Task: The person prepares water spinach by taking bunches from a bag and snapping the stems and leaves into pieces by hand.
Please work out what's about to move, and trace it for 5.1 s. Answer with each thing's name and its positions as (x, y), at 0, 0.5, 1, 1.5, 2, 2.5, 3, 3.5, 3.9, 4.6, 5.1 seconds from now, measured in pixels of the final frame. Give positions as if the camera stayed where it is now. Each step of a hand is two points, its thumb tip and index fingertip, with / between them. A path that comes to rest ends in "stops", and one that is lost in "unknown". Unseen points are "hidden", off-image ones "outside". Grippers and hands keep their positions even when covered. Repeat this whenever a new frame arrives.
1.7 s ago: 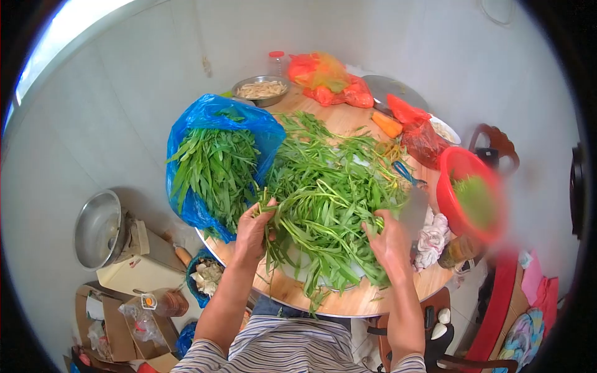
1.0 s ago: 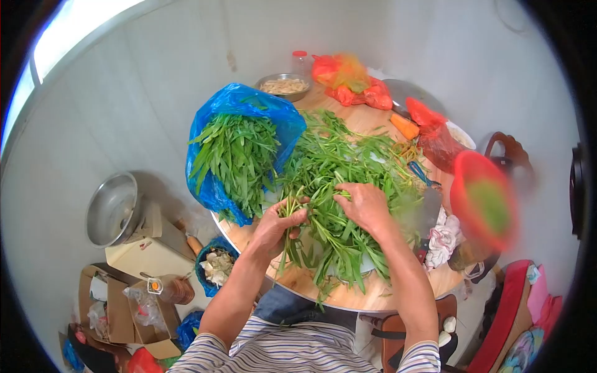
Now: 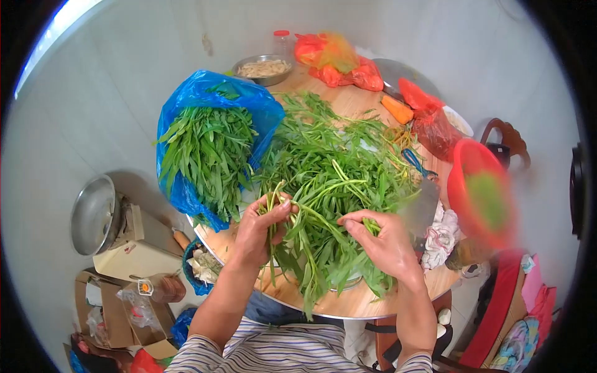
bunch of water spinach stalks: (280, 216) (302, 213) (290, 218) (296, 224) (273, 213) (269, 219) (265, 228) (255, 221) (256, 222) (298, 187) (280, 202)
bunch of leafy water spinach tips: (371, 238) (374, 240) (365, 245) (368, 224) (336, 264) (336, 258) (339, 260) (370, 230) (364, 207) (367, 205) (333, 257)
left hand: (287, 203)/(286, 197) (314, 204)/(313, 199) (309, 209)/(307, 204) (314, 217)/(313, 213) (288, 201)/(286, 199) (289, 205)/(285, 203) (275, 215)/(272, 212) (249, 203)/(255, 201) (257, 200)/(264, 201) (315, 187)/(309, 187) (299, 195)/(295, 193)
right hand: (346, 226)/(344, 226) (352, 235)/(348, 234) (346, 236)/(347, 234) (356, 205)/(353, 208) (314, 258)/(317, 254) (323, 245)/(324, 239) (336, 243)/(328, 250) (353, 215)/(359, 213) (355, 195)/(361, 189) (364, 196)/(367, 189) (314, 246)/(318, 239)

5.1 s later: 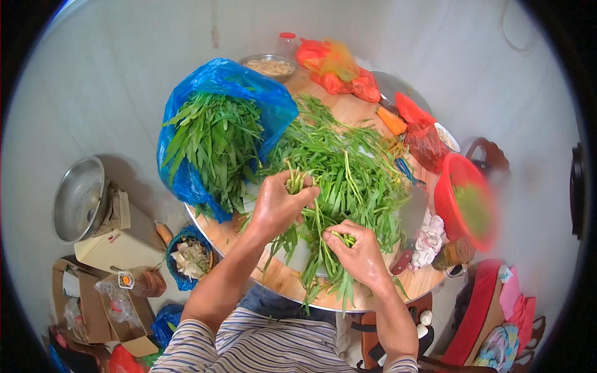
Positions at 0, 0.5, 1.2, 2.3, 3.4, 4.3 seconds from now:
bunch of water spinach stalks: (297, 194) (289, 199) (274, 215) (310, 200) (285, 216) (289, 219)
bunch of leafy water spinach tips: (343, 248) (337, 250) (356, 229) (356, 229) (364, 251) (355, 241)
left hand: (317, 188)/(311, 186) (311, 195)/(301, 194) (300, 201)/(291, 202) (333, 193)/(330, 193) (304, 207)/(303, 205) (312, 214)/(311, 211)
right hand: (327, 237)/(329, 232) (326, 238)/(333, 231) (350, 216)/(346, 216) (344, 224)/(347, 222) (344, 244)/(345, 241) (343, 227)/(342, 230)

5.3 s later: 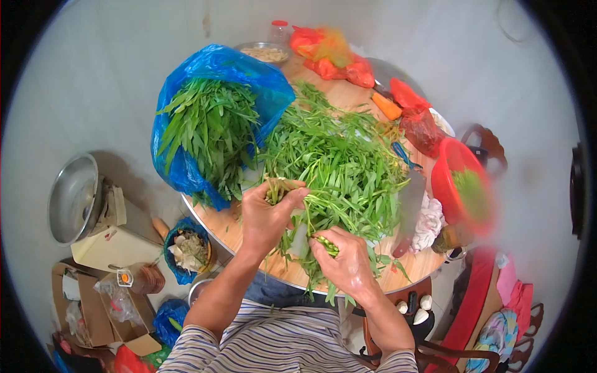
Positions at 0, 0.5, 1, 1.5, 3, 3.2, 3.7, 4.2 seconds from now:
bunch of water spinach stalks: (280, 198) (276, 214) (283, 218) (293, 218) (295, 211) (294, 211) (297, 213) (284, 207)
bunch of leafy water spinach tips: (328, 252) (352, 236) (358, 223) (359, 222) (356, 221) (353, 224) (353, 214) (360, 245)
left hand: (304, 189)/(302, 185) (294, 206)/(294, 201) (282, 189)/(286, 195) (313, 209)/(311, 207) (312, 194)/(312, 192) (310, 196)/(308, 193) (312, 197)/(310, 195) (294, 183)/(295, 183)
right hand: (316, 244)/(318, 238) (348, 222)/(340, 227) (346, 212)/(352, 213) (342, 213)/(344, 213) (338, 215)/(339, 219) (334, 216)/(335, 211) (338, 206)/(342, 204) (343, 240)/(345, 232)

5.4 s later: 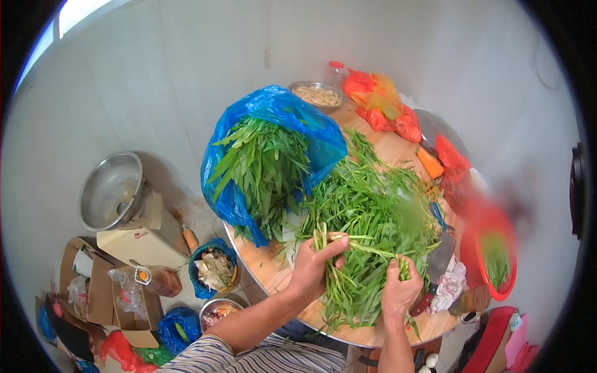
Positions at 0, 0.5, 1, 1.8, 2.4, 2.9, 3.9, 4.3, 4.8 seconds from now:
bunch of water spinach stalks: (331, 252) (281, 164) (279, 147) hidden hidden hidden hidden hidden hidden
bunch of leafy water spinach tips: (396, 275) (435, 276) (514, 247) (498, 256) (498, 256) hidden hidden hidden hidden
small bunch of water spinach stalks: hidden hidden hidden hidden hidden (387, 263) (364, 248) (345, 254) (333, 255)
small bunch of leafy water spinach tips: hidden hidden hidden hidden hidden hidden hidden (378, 279) (379, 295)
left hand: (344, 238)/(345, 238) (293, 153)/(293, 148) (297, 123)/(290, 113) (282, 157)/(290, 141) (335, 243)/(338, 237) (403, 243)/(399, 243) (364, 235)/(361, 232) (353, 260)/(349, 253) (338, 258)/(336, 253)
right hand: (393, 263)/(396, 259) (456, 241)/(443, 240) (522, 215)/(524, 217) (507, 234)/(508, 229) (390, 271)/(391, 257) (401, 261)/(400, 254) (379, 279)/(382, 274) (380, 274)/(375, 279) (378, 267)/(373, 281)

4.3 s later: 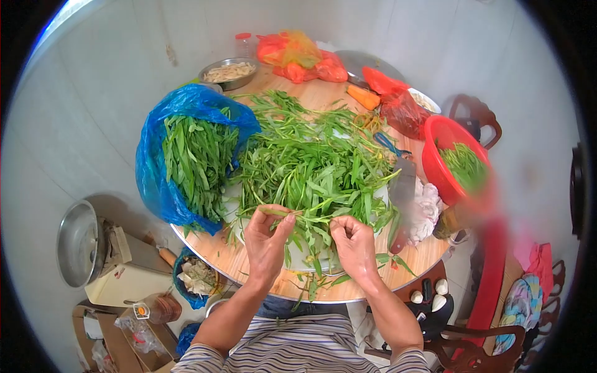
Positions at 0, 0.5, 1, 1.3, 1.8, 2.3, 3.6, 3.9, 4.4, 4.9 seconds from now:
small bunch of water spinach stalks: (285, 214) (269, 220) (274, 188) (294, 195) (283, 200) (275, 206) (275, 187) (297, 154) (310, 132) (294, 150)
small bunch of leafy water spinach tips: (334, 228) (343, 245) (349, 230) (352, 229) (355, 242) (349, 245) (390, 197) (405, 178) (378, 173) (357, 197)
left hand: (293, 218)/(286, 212) (275, 222)/(273, 217) (283, 188)/(289, 182) (322, 203)/(320, 205) (311, 198)/(305, 201) (301, 201)/(296, 207) (286, 173)/(288, 176) (318, 150)/(318, 151) (336, 133)/(333, 135) (314, 143)/(308, 147)
right hand: (334, 223)/(330, 230) (329, 216)/(331, 232) (334, 213)/(339, 224) (329, 231)/(335, 238) (332, 236)/(333, 233) (326, 240)/(322, 248) (380, 178)/(386, 189) (395, 160)/(394, 165) (353, 166)/(357, 170) (347, 198)/(347, 190)

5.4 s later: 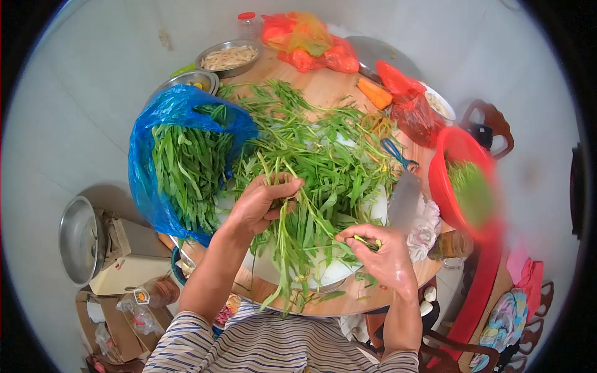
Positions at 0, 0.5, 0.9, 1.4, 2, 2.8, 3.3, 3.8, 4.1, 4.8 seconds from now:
small bunch of water spinach stalks: (282, 196) (291, 200) (293, 198) (298, 206) (282, 197) (298, 198) (281, 223) (250, 196) (252, 191) (323, 201)
small bunch of leafy water spinach tips: (366, 246) (358, 243) (356, 243) (369, 224) (353, 265) (342, 260) (336, 245) (382, 230) (392, 213) (367, 225)
left hand: (298, 181)/(298, 183) (309, 187)/(311, 191) (313, 191)/(312, 190) (325, 204)/(324, 200) (308, 185)/(306, 181) (315, 192)/(313, 189) (306, 212)/(305, 203) (242, 172)/(248, 170) (256, 167)/(263, 169) (349, 214)/(347, 198)
right hand: (350, 242)/(346, 234) (340, 241)/(344, 234) (345, 234)/(346, 227) (362, 209)/(355, 210) (330, 251)/(327, 254) (328, 241)/(326, 245) (335, 228)/(329, 229) (390, 194)/(382, 203) (398, 173)/(391, 183) (357, 193)/(352, 205)

